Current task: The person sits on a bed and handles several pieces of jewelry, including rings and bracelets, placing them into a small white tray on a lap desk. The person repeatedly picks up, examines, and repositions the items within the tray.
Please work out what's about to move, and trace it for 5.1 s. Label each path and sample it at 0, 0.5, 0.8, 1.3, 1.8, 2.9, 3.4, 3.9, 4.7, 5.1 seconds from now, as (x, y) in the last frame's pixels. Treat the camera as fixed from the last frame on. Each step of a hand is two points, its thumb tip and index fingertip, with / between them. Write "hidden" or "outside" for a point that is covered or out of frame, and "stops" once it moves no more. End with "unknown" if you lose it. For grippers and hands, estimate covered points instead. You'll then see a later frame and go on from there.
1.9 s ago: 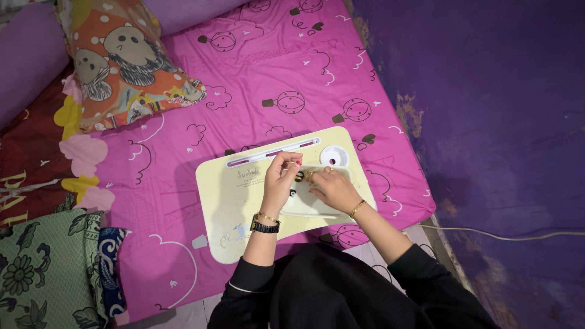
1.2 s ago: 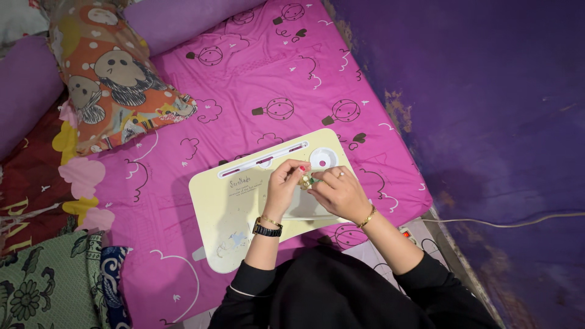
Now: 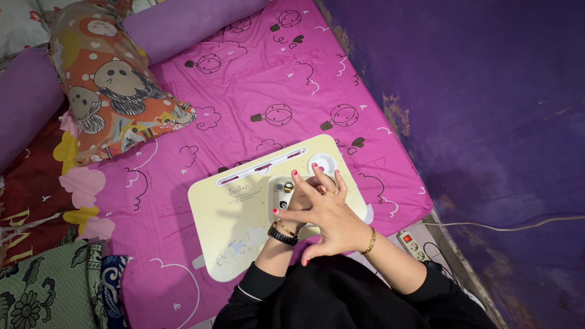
small thin ring: (327, 191) (326, 193) (325, 190) (326, 187) (323, 178) (318, 178) (309, 176) (287, 189) hidden hidden
left hand: (316, 185)/(324, 176) (326, 191)/(328, 185) (326, 190)/(328, 179) (324, 186)/(327, 179) (313, 180)/(322, 174) (313, 177)/(309, 178) (306, 179)/(302, 180) (271, 183)/(271, 178) (266, 186)/(266, 182) (230, 179)/(274, 172)
right hand: (300, 267)/(281, 216) (308, 273)/(283, 222) (319, 269)/(288, 221) (326, 268)/(286, 222) (342, 254)/(297, 192) (326, 179)/(324, 173) (315, 181)/(313, 175) (293, 192)/(290, 190) (286, 197)/(285, 196) (293, 183)/(293, 179)

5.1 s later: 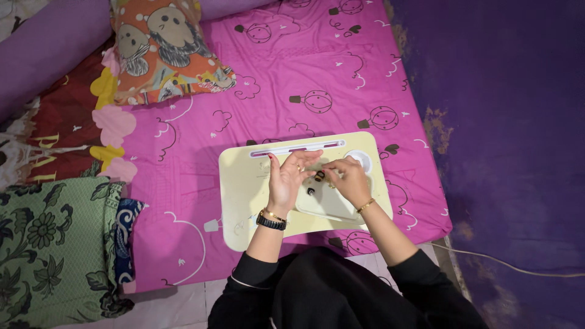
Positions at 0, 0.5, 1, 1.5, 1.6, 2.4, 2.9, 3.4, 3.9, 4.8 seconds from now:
slim gold ring: hidden (342, 184) (353, 188) (371, 177) (375, 178) (363, 176) (324, 178) hidden hidden hidden
left hand: (270, 154)/(313, 157) (312, 161)/(368, 157) (332, 187)/(376, 164) (310, 170)/(365, 150) (322, 171)/(364, 146) (359, 180)/(354, 146) (311, 162)/(313, 154) (303, 162)/(306, 156) (304, 163)/(307, 157) (282, 163)/(342, 159)
right hand: (325, 172)/(325, 169) (367, 183)/(361, 173) (357, 196)/(352, 186) (378, 184)/(376, 170) (376, 185)/(375, 171) (366, 183)/(372, 172) (329, 187)/(327, 177) (312, 188)/(309, 183) (309, 188)/(308, 183) (348, 183)/(341, 180)

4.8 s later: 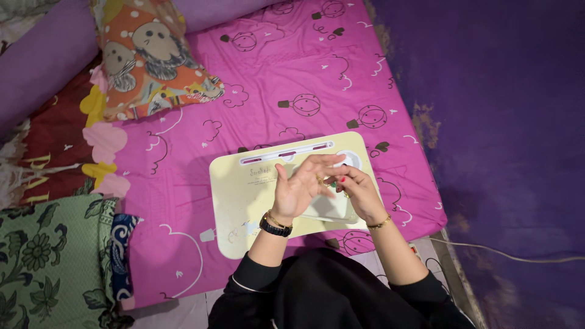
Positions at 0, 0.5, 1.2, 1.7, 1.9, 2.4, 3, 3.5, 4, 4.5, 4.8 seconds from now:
chunky gold ring: (322, 181) (341, 190) (347, 191) (349, 195) (348, 195) (372, 175) (344, 172) (318, 173) (301, 185) stops
left hand: (273, 165)/(333, 158) (289, 190)/(367, 164) (270, 171)/(353, 146) (272, 172)/(355, 147) (273, 173)/(355, 150) (310, 171)/(341, 145) (342, 178)/(345, 168) (311, 166)/(315, 157) (283, 163)/(289, 158) (284, 165)/(289, 159) (290, 159)/(296, 154)
right hand: (341, 181)/(335, 179) (343, 195)/(342, 191) (347, 202)/(347, 185) (352, 200)/(352, 189) (347, 196)/(347, 189) (372, 182)/(376, 168) (349, 182)/(354, 157) (323, 178)/(322, 174) (307, 187)/(304, 187) (305, 188)/(302, 186) (303, 187)/(300, 181)

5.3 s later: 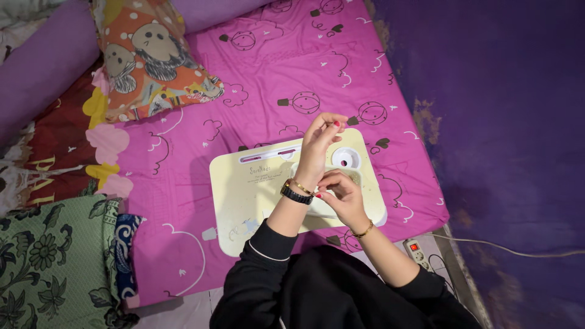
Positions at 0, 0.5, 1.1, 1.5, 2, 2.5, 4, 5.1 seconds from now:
gold bangle: (303, 187) (332, 176) (338, 173) (334, 173) (330, 167) (330, 168) (329, 167) (315, 158)
left hand: (335, 125)/(342, 122) (385, 130)/(381, 121) (387, 132)/(383, 125) (375, 135)/(372, 129) (366, 131)/(363, 127) (365, 133)/(362, 127) (372, 125)/(370, 123) (342, 117)/(351, 111)
right hand: (320, 195)/(321, 187) (343, 187)/(346, 182) (347, 185)/(348, 180) (346, 175)/(345, 180) (338, 170)/(340, 176) (352, 167)/(342, 174) (341, 175)/(330, 168) (338, 177)/(333, 174)

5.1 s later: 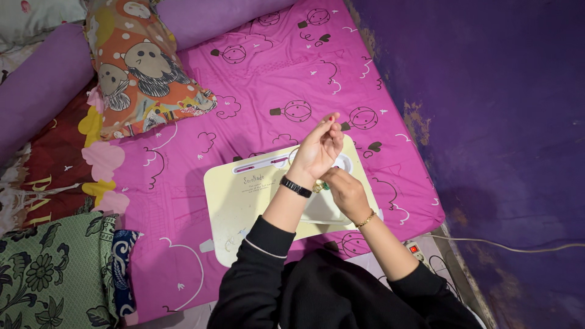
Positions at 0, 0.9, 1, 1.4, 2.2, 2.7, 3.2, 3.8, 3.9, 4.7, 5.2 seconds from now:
gold bangle: (304, 163) (333, 164) (334, 165) (341, 167) (336, 193) (327, 199) (327, 199) (336, 199) stops
left hand: (329, 122)/(337, 116) (318, 150)/(326, 155) (319, 153)/(330, 153) (326, 166)/(328, 164) (312, 169)/(314, 169) (312, 171)/(313, 169) (311, 172)/(311, 170) (335, 184)/(334, 180) (344, 190)/(344, 186) (372, 209)/(369, 207) (375, 206)/(371, 203)
right hand: (329, 181)/(323, 178) (352, 176)/(346, 174) (353, 176)/(346, 174) (349, 183)/(352, 158) (337, 210)/(337, 185) (329, 214)/(333, 195) (328, 214)/(332, 195) (346, 170)/(348, 164) (350, 165)/(352, 161) (358, 152)/(358, 151) (358, 149)/(359, 149)

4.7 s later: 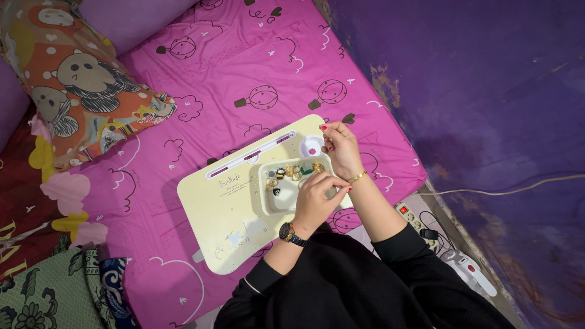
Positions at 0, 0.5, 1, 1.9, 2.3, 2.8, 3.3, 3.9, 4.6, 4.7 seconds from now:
left hand: (348, 189)/(344, 186) (349, 185)/(345, 183) (340, 173)/(339, 170) (337, 167)/(337, 166) (345, 166)/(342, 162) (346, 165)/(345, 161) (338, 156)/(338, 157) (310, 146)/(312, 145) (320, 143)/(320, 141) (319, 143)/(318, 140)
right hand: (326, 130)/(325, 129) (326, 126)/(327, 126) (322, 122)/(322, 122) (340, 116)/(339, 116) (344, 106)/(345, 107) (346, 101)/(346, 103) (351, 107)/(349, 107) (367, 131)/(350, 137) (326, 138)/(310, 140) (324, 142)/(309, 141)

